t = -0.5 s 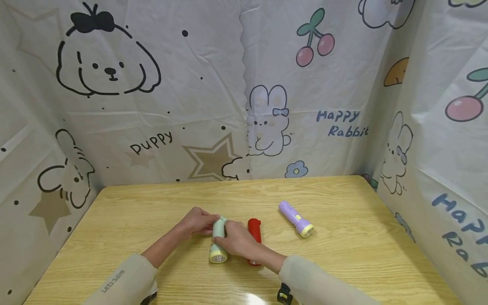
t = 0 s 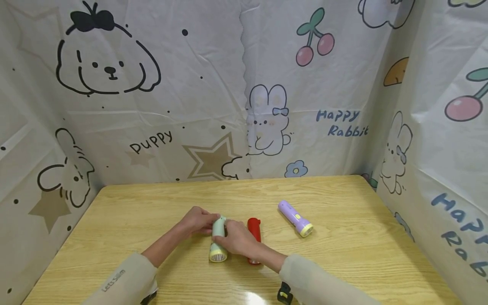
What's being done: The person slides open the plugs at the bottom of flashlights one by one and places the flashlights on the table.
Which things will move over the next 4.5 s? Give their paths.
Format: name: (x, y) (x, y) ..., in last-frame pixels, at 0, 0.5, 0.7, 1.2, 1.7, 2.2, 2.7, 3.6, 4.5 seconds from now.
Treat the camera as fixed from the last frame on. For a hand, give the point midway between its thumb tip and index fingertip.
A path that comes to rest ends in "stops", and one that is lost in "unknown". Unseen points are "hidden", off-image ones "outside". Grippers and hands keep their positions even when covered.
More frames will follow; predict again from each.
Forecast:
right hand: (213, 232) (213, 232) (212, 233) (211, 233) (214, 230) (220, 219) (224, 216) (238, 211) (248, 215)

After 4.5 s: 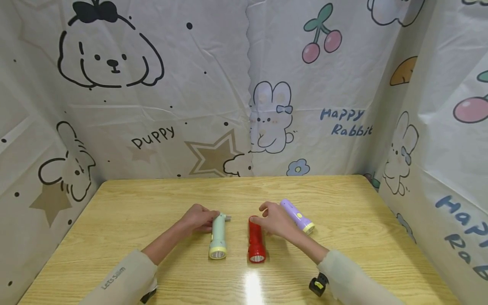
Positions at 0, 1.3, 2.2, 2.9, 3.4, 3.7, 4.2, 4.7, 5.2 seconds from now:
red flashlight: (255, 239) (255, 239) (256, 238) (257, 239) (256, 238) (256, 236) (258, 232) (260, 231) (261, 227)
right hand: (250, 213) (251, 222) (249, 227) (249, 226) (248, 223) (247, 221) (249, 216) stops

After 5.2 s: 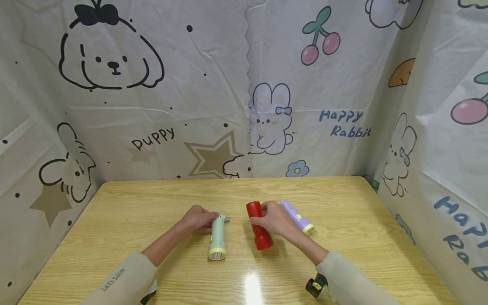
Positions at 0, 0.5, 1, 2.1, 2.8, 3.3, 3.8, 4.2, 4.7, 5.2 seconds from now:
red flashlight: (259, 226) (260, 219) (260, 213) (261, 208) (260, 203) stops
left hand: (213, 215) (212, 215) (213, 215) (212, 215) (213, 215) (213, 215) (212, 214) (211, 203) (219, 186) (226, 182)
right hand: (249, 214) (250, 206) (249, 201) (248, 198) (248, 196) stops

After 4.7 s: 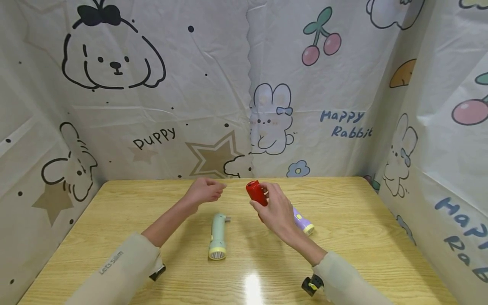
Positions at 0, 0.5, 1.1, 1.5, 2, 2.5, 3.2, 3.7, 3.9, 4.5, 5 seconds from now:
left hand: (220, 186) (226, 181) (236, 178) (239, 180) (244, 184) stops

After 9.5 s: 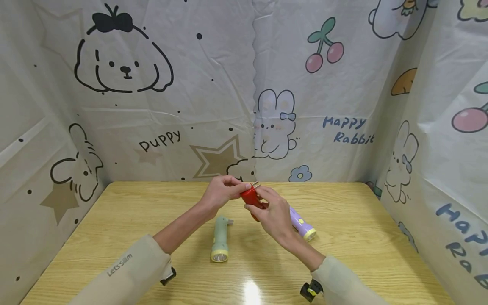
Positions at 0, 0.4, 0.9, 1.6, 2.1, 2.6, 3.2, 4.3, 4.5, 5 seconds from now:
red flashlight: (254, 202) (254, 203) (254, 205) (256, 209) (257, 214) (257, 217) (258, 222) (259, 228) stops
left hand: (242, 186) (242, 186) (243, 186) (245, 191) (247, 194) (248, 196) (248, 200) (249, 207) stops
right hand: (241, 197) (241, 197) (242, 198) (244, 200) (245, 204) (246, 206) (246, 209) (247, 216) stops

